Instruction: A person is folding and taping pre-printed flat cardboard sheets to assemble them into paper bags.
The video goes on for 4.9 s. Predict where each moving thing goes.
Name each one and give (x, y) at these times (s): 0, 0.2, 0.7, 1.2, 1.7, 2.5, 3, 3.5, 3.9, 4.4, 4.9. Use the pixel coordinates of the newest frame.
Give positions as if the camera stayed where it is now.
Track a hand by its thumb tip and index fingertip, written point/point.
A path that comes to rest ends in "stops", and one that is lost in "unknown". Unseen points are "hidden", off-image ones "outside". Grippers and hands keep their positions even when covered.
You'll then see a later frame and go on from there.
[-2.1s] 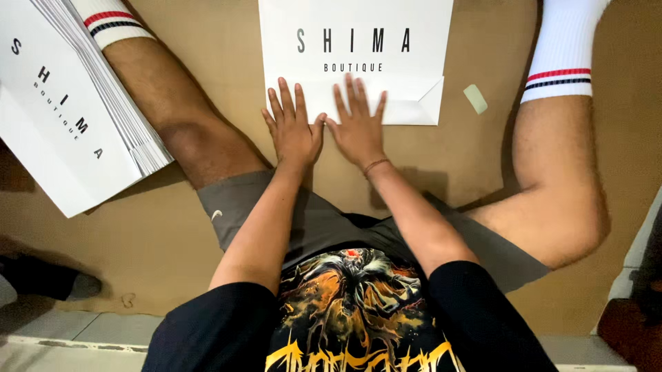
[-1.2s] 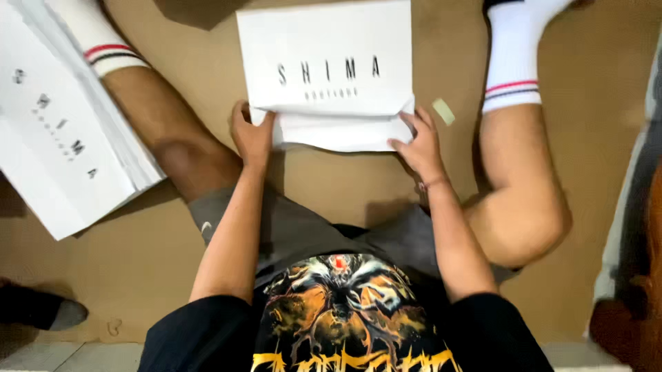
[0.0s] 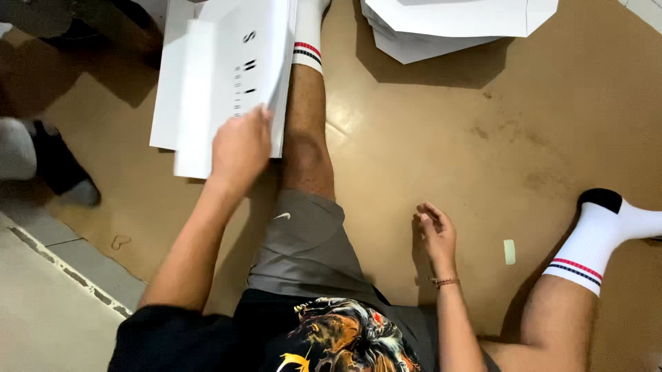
white SHIMA paper bag: (233, 83) (397, 85) (455, 213) (418, 195) (417, 194) (418, 191) (416, 185) (413, 186) (410, 183) (570, 191) (556, 190)
small pale green creasing tool: (509, 251) (509, 251) (509, 251) (509, 251) (509, 248) (510, 244) (499, 248) (483, 237) (491, 239) (502, 243) (515, 247)
left hand: (267, 118)/(263, 114) (332, 189)/(353, 163) (415, 193)/(429, 181) (461, 210)/(475, 199) (477, 209)/(491, 202) (479, 212)/(495, 206) (473, 220)/(497, 194) (470, 221)/(490, 188) (477, 225)/(481, 214) (537, 297)/(610, 255) (501, 291)/(567, 250)
right hand: (423, 215)/(425, 204) (444, 202)/(445, 191) (508, 233)/(521, 220) (443, 247)/(440, 247) (494, 217)/(503, 208) (515, 252)/(522, 235) (496, 246)/(497, 243) (485, 241)/(474, 237) (477, 225)/(486, 226) (525, 276)/(572, 250) (507, 287)/(586, 258)

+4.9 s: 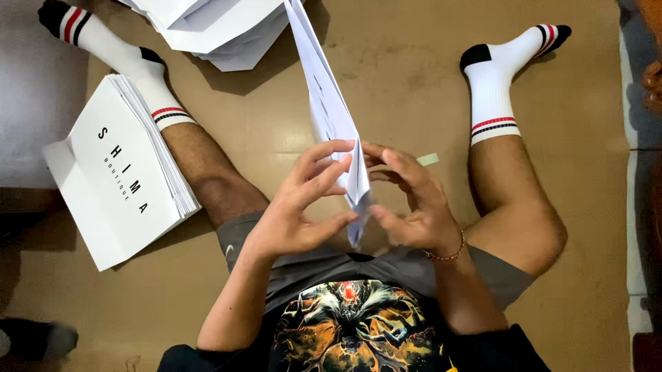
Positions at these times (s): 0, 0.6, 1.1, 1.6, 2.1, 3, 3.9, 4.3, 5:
white SHIMA paper bag: (331, 114) (333, 125) (336, 137) (352, 119) (322, 117) (322, 115) (320, 120) (341, 129) (317, 122)
small pale green creasing tool: (426, 160) (426, 160) (426, 160) (426, 160) (426, 160) (415, 153) (366, 198) (374, 181) (374, 181)
left hand: (358, 217)/(353, 156) (310, 213)/(303, 199) (323, 209)/(329, 197) (374, 168)/(368, 134) (370, 158)/(370, 140) (382, 171)/(369, 141) (283, 173)/(300, 153) (349, 193)/(353, 189) (354, 196)/(334, 144)
right hand: (365, 210)/(383, 149) (377, 197)/(380, 189) (374, 201)/(363, 192) (416, 144)/(414, 142) (375, 166)/(377, 162) (420, 164)/(419, 156) (376, 204)/(369, 204) (348, 185)/(362, 174) (360, 182)/(366, 180)

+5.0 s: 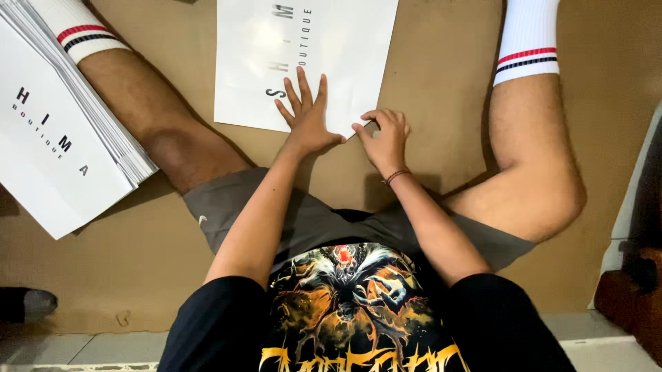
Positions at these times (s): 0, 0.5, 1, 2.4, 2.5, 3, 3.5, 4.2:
white SHIMA paper bag: (300, 43) (300, 44) (298, 47) (356, 29) (350, 21) outside (345, 50) (305, 47)
small pale green creasing tool: (370, 127) (361, 134) (354, 140) hidden hidden hidden (411, 87) (411, 87)
left hand: (348, 141)/(323, 75) (351, 120)/(321, 74) (352, 123)/(323, 76) (369, 161)/(376, 97) (337, 130)/(353, 85) (255, 113)/(285, 95) (323, 151)/(324, 146) (282, 88)/(240, 73)
right hand: (355, 125)/(362, 122) (353, 123)/(361, 119) (353, 144)/(353, 140) (361, 160)/(419, 93) (400, 133)/(416, 101) (425, 111)/(397, 104) (387, 149)/(379, 137) (381, 110)/(385, 108)

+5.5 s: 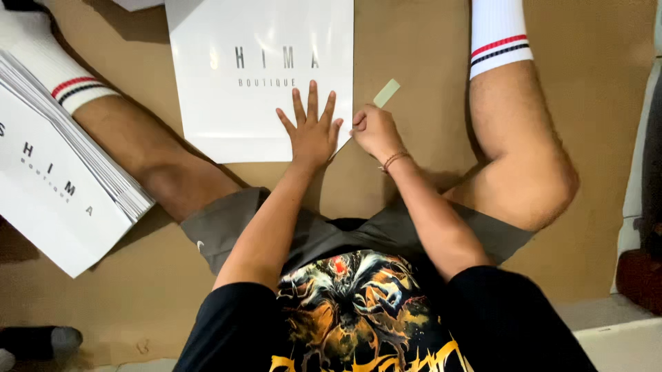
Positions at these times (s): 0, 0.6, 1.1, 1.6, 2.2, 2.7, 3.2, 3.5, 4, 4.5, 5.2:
white SHIMA paper bag: (265, 72) (267, 75) (265, 68) (315, 55) (314, 57) (305, 80) (301, 75) (312, 75) (313, 72) (318, 99) (313, 79)
small pale green creasing tool: (387, 93) (351, 89) (335, 166) (366, 145) (402, 119) (405, 106) (407, 94) (395, 23) (297, 180) (434, 90) (430, 95)
left hand: (341, 119)/(334, 93) (353, 129)/(333, 89) (304, 115)/(295, 91) (252, 139)/(252, 111) (284, 90)/(254, 69) (290, 100)/(274, 95) (279, 94)/(268, 102) (291, 104)/(284, 116) (292, 104)/(284, 107) (295, 128)/(281, 84) (250, 139)/(251, 121)
right hand: (358, 124)/(358, 115) (354, 89)/(347, 92) (351, 170)/(336, 167) (399, 107)/(383, 87) (352, 84)/(380, 60) (378, 84)/(374, 67) (409, 96)/(407, 92) (397, 33)/(394, 27) (300, 195)/(296, 193) (438, 92)/(439, 80) (380, 157)/(373, 122)

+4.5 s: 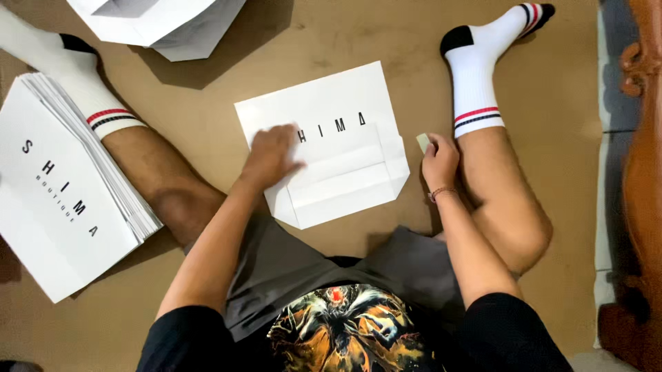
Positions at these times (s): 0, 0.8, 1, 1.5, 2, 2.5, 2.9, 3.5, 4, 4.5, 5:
white SHIMA paper bag: (323, 143) (321, 126) (323, 128) (321, 120) (321, 108) (320, 109) (316, 119) (203, 33) (124, 10) stops
white SHIMA paper bag: (56, 194) (56, 194) (56, 194) (56, 194) (56, 194) (56, 194) (56, 194) (56, 194) (56, 194) (43, 203) (221, 117)
left hand: (303, 164)/(294, 126) (260, 171)/(262, 156) (281, 212)/(264, 179) (269, 188)/(265, 180) (274, 169)/(268, 139) (301, 160)/(267, 135) (264, 154)/(232, 137) (102, 98)/(69, 61) (122, 155)/(84, 184) (69, 177)/(84, 183) (196, 229)/(218, 205)
right hand: (428, 144)/(428, 135) (377, 195)/(373, 164) (377, 196)/(383, 172) (376, 175)/(387, 173) (346, 165)/(333, 152) (363, 161)/(376, 139) (375, 182)/(378, 142) (368, 151)/(369, 135) (362, 152)/(367, 159) (365, 149)/(367, 150) (365, 133)/(373, 121)

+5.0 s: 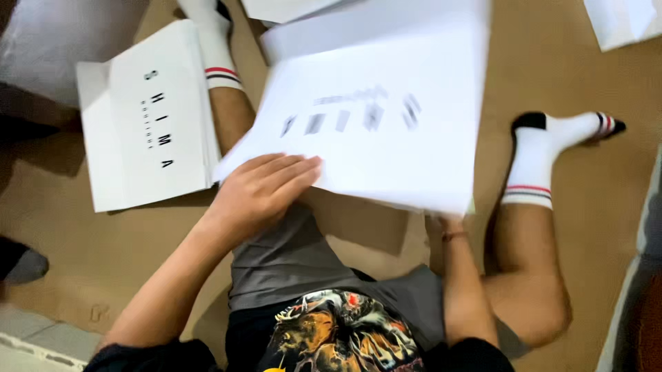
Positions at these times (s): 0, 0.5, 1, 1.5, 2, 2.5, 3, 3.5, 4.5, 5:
white SHIMA paper bag: (362, 103) (388, 162) (362, 176) (361, 173) (362, 172) (354, 156) (357, 153) (468, 116) (442, 160) (451, 163)
small pale green creasing tool: (468, 202) (468, 202) (468, 202) (468, 202) (460, 190) (437, 156) hidden hidden (496, 201) (496, 201)
left hand: (298, 185)/(318, 174) (388, 185)/(396, 173) (418, 169)/(428, 158) (421, 162)/(433, 154) (424, 165)/(435, 154) (420, 175)/(428, 145) (421, 177)/(420, 172) (464, 223)/(501, 166) (382, 204)/(400, 181) (417, 210)/(423, 202)
right hand: (429, 169)/(437, 162) (429, 190)/(434, 185) (440, 165)/(442, 165) (436, 180)/(429, 168) (464, 183)/(474, 173) (448, 158)/(435, 152) (417, 185)/(435, 182) (457, 204)/(487, 165) (469, 222)/(470, 220) (450, 222)/(444, 209)

